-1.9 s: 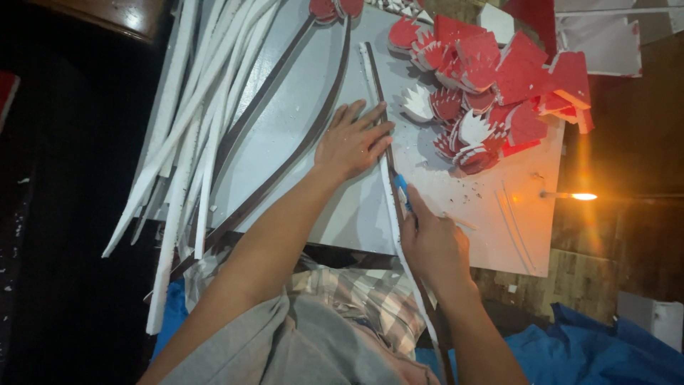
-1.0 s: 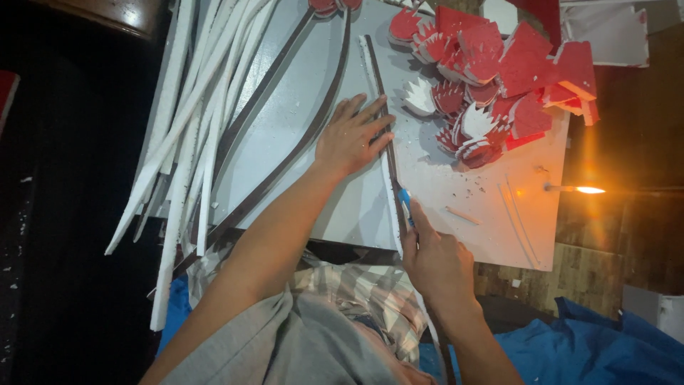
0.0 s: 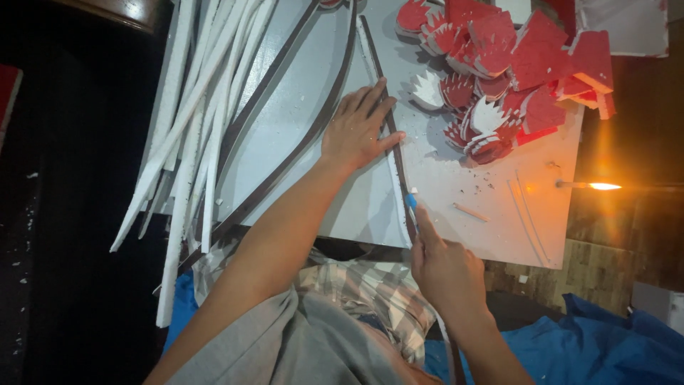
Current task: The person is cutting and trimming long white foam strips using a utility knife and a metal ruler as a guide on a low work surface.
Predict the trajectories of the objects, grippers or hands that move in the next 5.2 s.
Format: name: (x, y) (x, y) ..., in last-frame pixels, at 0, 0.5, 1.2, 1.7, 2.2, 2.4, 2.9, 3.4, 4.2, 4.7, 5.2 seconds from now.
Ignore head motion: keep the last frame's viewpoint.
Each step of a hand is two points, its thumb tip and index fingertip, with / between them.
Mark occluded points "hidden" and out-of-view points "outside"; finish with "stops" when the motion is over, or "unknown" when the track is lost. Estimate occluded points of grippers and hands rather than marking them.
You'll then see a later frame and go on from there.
blue utility knife: (413, 203) (418, 232) (436, 282) (495, 248) (438, 200) (431, 205) (489, 218) (485, 214) (457, 191) (479, 214) (471, 228)
long brown-faced foam strip: (404, 192) (406, 194) (408, 197) (412, 199) (404, 191) (406, 185) (445, 152) (440, 155) (399, 135) (350, 128) (354, 126)
white foam offcut strip: (395, 184) (397, 185) (401, 189) (406, 191) (398, 177) (391, 165) (338, 139) (80, 134) (200, 103) stops
left hand: (405, 134)/(391, 99) (403, 135)/(390, 99) (403, 135)/(390, 99) (404, 134)/(398, 89) (389, 128)/(387, 96) (383, 128)/(386, 101) (325, 98)/(333, 76) (52, 62)/(64, 33) (418, 171)/(408, 168) (368, 133)/(371, 123) (355, 117)/(357, 94)
right hand: (422, 243)/(423, 212) (431, 275)/(433, 236) (456, 329)/(450, 287) (481, 274)/(483, 275) (415, 219)/(428, 227) (403, 219)/(421, 228) (452, 235)/(462, 236) (452, 238)/(458, 233) (418, 207)/(440, 216) (445, 238)/(468, 241) (450, 256)/(456, 254)

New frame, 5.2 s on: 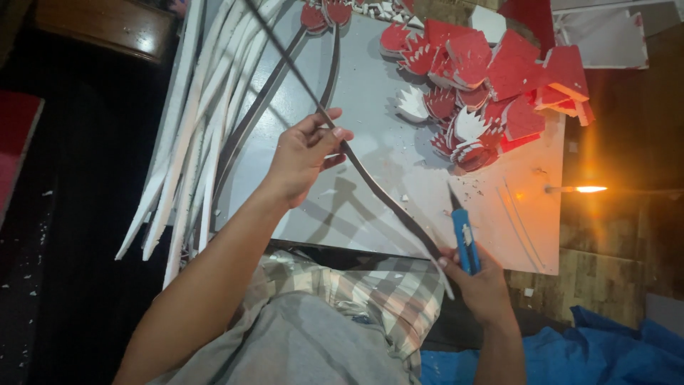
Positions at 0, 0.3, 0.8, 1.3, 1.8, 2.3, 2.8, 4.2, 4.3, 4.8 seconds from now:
blue utility knife: (464, 235) (447, 251) (462, 231) (510, 226) (457, 190) (443, 173) (482, 175) (449, 182) (446, 182) (438, 181)
long brown-faced foam strip: (342, 144) (352, 143) (146, 104) (204, 235) (201, 222) (220, 238) (209, 234) (215, 233) stops
left hand: (339, 135)/(341, 115) (345, 123)/(349, 105) (289, 30)/(303, 55) (240, 248)/(251, 223) (239, 228)/(249, 213) (318, 209)/(323, 194) (375, 191)/(375, 184) (387, 189)/(385, 182) stops
right hand: (445, 264)/(451, 262) (432, 277)/(436, 270) (450, 245)/(441, 233) (457, 235)/(474, 230) (412, 205)/(420, 202) (399, 188)/(413, 187) (423, 199)/(428, 196) (409, 241)/(411, 209) stops

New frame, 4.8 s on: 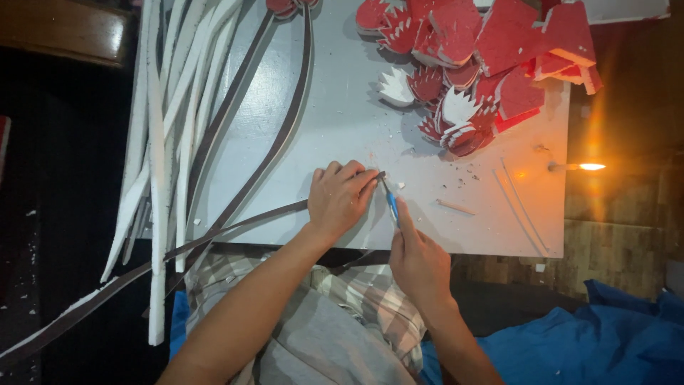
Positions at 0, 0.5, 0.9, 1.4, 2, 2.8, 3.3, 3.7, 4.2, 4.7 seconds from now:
blue utility knife: (392, 205) (425, 216) (400, 154) stops
long brown-faced foam strip: (195, 244) (195, 242) (198, 242) (192, 242) (201, 238) (199, 238) (195, 242) (194, 234) stops
red foam tulip cutout: (463, 138) (463, 138) (463, 138) (455, 137) (407, 177) (404, 174) (394, 194) stops
short glue stick: (456, 206) (456, 206) (456, 206) (456, 206) (456, 206) (456, 206) (456, 206) (456, 206) (452, 206) (448, 189)
right hand: (399, 235)/(400, 199) (428, 245)/(431, 209) (425, 178)/(429, 161) (453, 148)/(464, 129) (415, 185)/(417, 177) (408, 182)/(408, 173) (404, 200)/(412, 182) (466, 206)/(468, 190) (431, 210)/(442, 195) (456, 191)/(452, 179)

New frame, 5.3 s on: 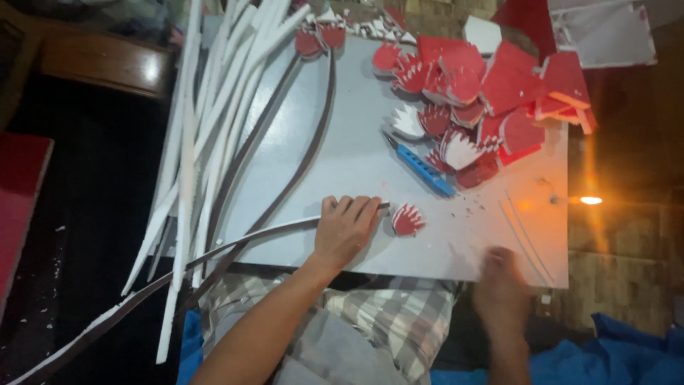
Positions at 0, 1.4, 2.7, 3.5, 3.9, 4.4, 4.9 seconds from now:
long brown-faced foam strip: (208, 255) (240, 223) (246, 217) (243, 218) stops
short glue stick: hidden (449, 186) (588, 206) (570, 211) (402, 182) (391, 180) (398, 187)
left hand: (377, 210)/(376, 196) (366, 176)/(366, 164) (363, 177)/(363, 166) stops
right hand: (491, 266)/(487, 258) (440, 200)/(442, 194) (584, 217)/(581, 217) (580, 219)/(577, 214) (411, 190)/(404, 182) (397, 185)/(388, 181) (395, 184)/(392, 180)

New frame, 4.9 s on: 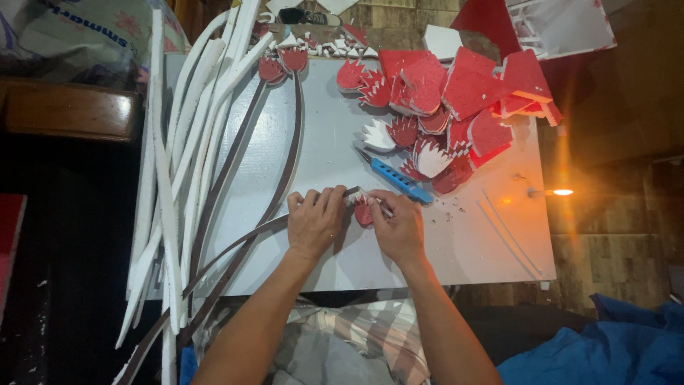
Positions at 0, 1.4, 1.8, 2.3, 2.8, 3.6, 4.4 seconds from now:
red foam tulip cutout: (363, 212) (363, 212) (363, 212) (369, 212) (369, 191) stops
short glue stick: (376, 204) (467, 217) (464, 220) stops
right hand: (373, 201)/(370, 197) (465, 219)/(463, 215) (445, 216)/(442, 209) (370, 219)/(384, 209) (381, 192)/(385, 191) (375, 193)/(381, 187) (375, 193)/(382, 186)

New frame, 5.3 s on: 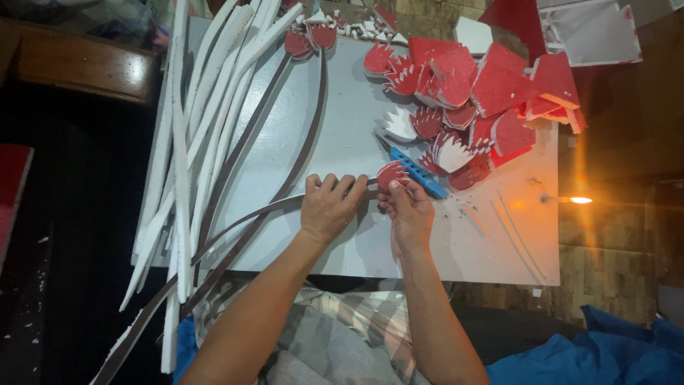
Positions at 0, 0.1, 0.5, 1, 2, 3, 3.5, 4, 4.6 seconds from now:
long brown-faced foam strip: (224, 232) (225, 232) (225, 232) (224, 232) (300, 194) (328, 166) (387, 130) (290, 132) (274, 150)
red foam tulip cutout: (391, 176) (391, 177) (391, 176) (393, 176) (396, 76) hidden hidden hidden hidden
left hand: (361, 187)/(360, 184) (361, 186)/(360, 185) (360, 185)/(360, 184) (362, 185)/(361, 183) (360, 121)/(365, 101) (240, 244)/(213, 223) (214, 241)/(208, 223) (198, 282)/(227, 257) (233, 352)/(231, 334)
right hand: (392, 183)/(398, 177) (392, 182)/(397, 177) (392, 182)/(397, 177) (396, 179)/(400, 175) (293, 232)/(290, 206) (344, 109)/(349, 105) (405, 3)/outside (311, 47)/(324, 38) (297, 77)/(310, 70)

